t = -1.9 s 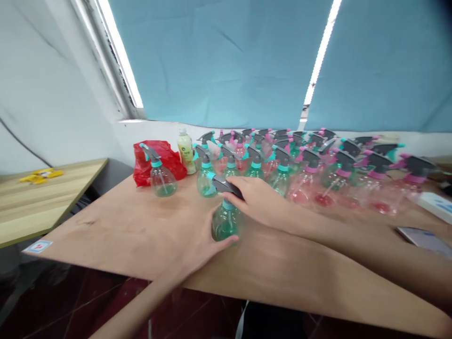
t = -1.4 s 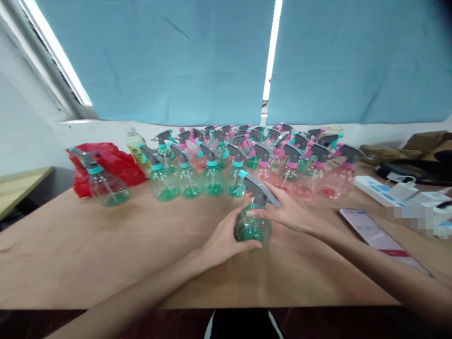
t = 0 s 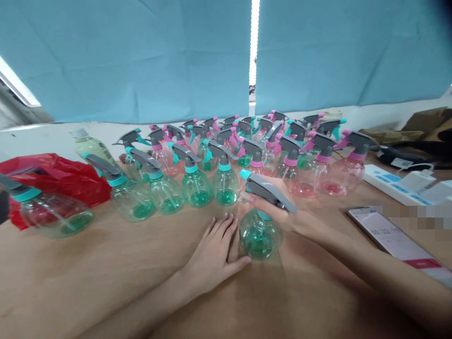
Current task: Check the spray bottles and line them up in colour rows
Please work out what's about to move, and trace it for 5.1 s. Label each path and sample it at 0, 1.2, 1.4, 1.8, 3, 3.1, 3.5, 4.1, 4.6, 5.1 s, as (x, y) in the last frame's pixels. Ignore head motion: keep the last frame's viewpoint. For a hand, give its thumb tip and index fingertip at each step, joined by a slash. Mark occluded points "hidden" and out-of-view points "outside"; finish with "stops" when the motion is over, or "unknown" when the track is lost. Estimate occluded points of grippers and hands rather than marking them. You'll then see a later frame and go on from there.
right hand: (246, 195)/(260, 203) (244, 202)/(240, 194) (244, 204)/(241, 195) (245, 203)/(242, 196) (245, 204)/(247, 199) (245, 206)/(242, 196) (245, 206)/(239, 194) (247, 205)/(240, 194) (248, 204)/(253, 204) (249, 200)/(255, 203)

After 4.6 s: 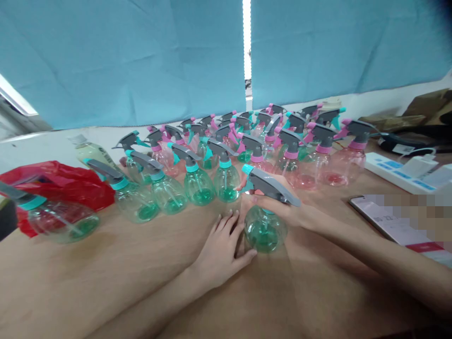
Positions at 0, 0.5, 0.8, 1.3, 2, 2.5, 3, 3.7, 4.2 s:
right hand: (251, 199)/(256, 198) (251, 195)/(257, 198) (252, 195)/(263, 198) (254, 201)/(242, 192) (252, 202)/(239, 190) (261, 201)/(244, 192) (262, 199)/(252, 192) (266, 199)/(261, 197) (261, 195)/(245, 183)

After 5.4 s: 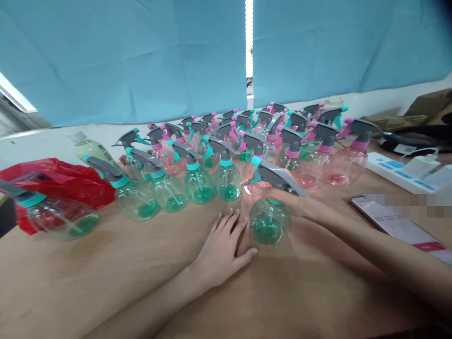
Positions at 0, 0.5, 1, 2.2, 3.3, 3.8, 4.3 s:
green spray bottle with grey and teal trigger: (270, 209) (272, 209) (273, 209) (256, 216) (81, 233) (98, 212) (91, 203)
green spray bottle with grey and teal trigger: (131, 193) (131, 193) (131, 193) (131, 193) (108, 209) (129, 202) (127, 230)
left hand: (256, 252)/(249, 222) (256, 252)/(249, 220) (256, 251)/(249, 220) (253, 250)/(238, 210) (87, 240)/(61, 230) (103, 217)/(83, 209) (112, 252)/(90, 227)
right hand: (256, 192)/(248, 185) (258, 192)/(258, 190) (259, 192)/(253, 189) (238, 196)/(238, 183) (71, 186)/(87, 172) (99, 178)/(109, 166) (89, 205)/(99, 190)

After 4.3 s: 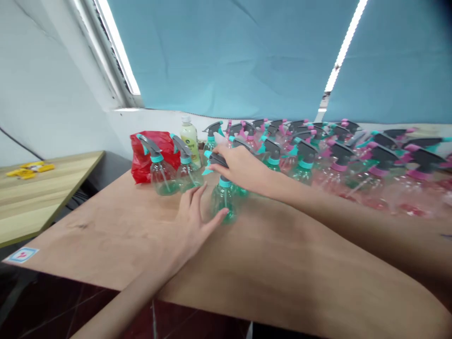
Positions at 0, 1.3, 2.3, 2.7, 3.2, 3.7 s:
green spray bottle with grey and teal trigger: (225, 194) (338, 210) (358, 211) stops
left hand: (220, 205)/(207, 182) (360, 237)/(330, 197) (330, 243)/(314, 214) stops
right hand: (212, 166)/(215, 157) (351, 185)/(338, 177) (354, 183)/(366, 187) (357, 181)/(377, 190) (356, 186)/(353, 182) (354, 187)/(349, 179)

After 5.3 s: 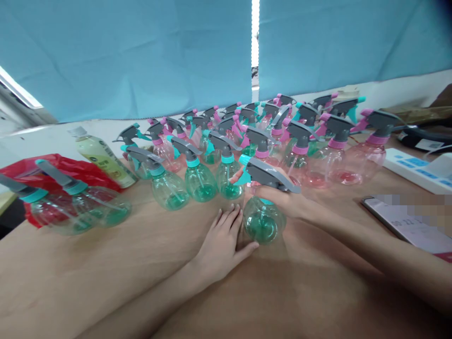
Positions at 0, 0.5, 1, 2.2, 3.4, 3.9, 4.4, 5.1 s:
right hand: (248, 190)/(236, 181) (254, 191)/(258, 195) unknown

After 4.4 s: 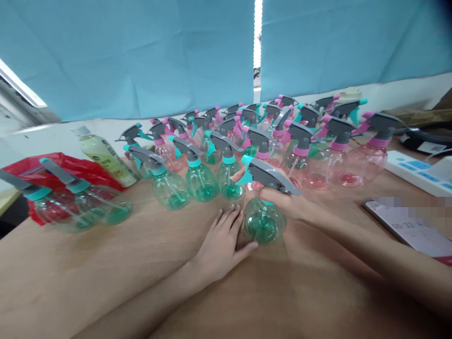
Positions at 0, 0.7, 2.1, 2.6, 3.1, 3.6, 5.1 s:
right hand: (256, 192)/(241, 182) (254, 193)/(240, 182) (256, 192)/(262, 192) (257, 193)/(243, 183) (254, 192)/(239, 180) (254, 191)/(238, 179) (256, 192)/(255, 191)

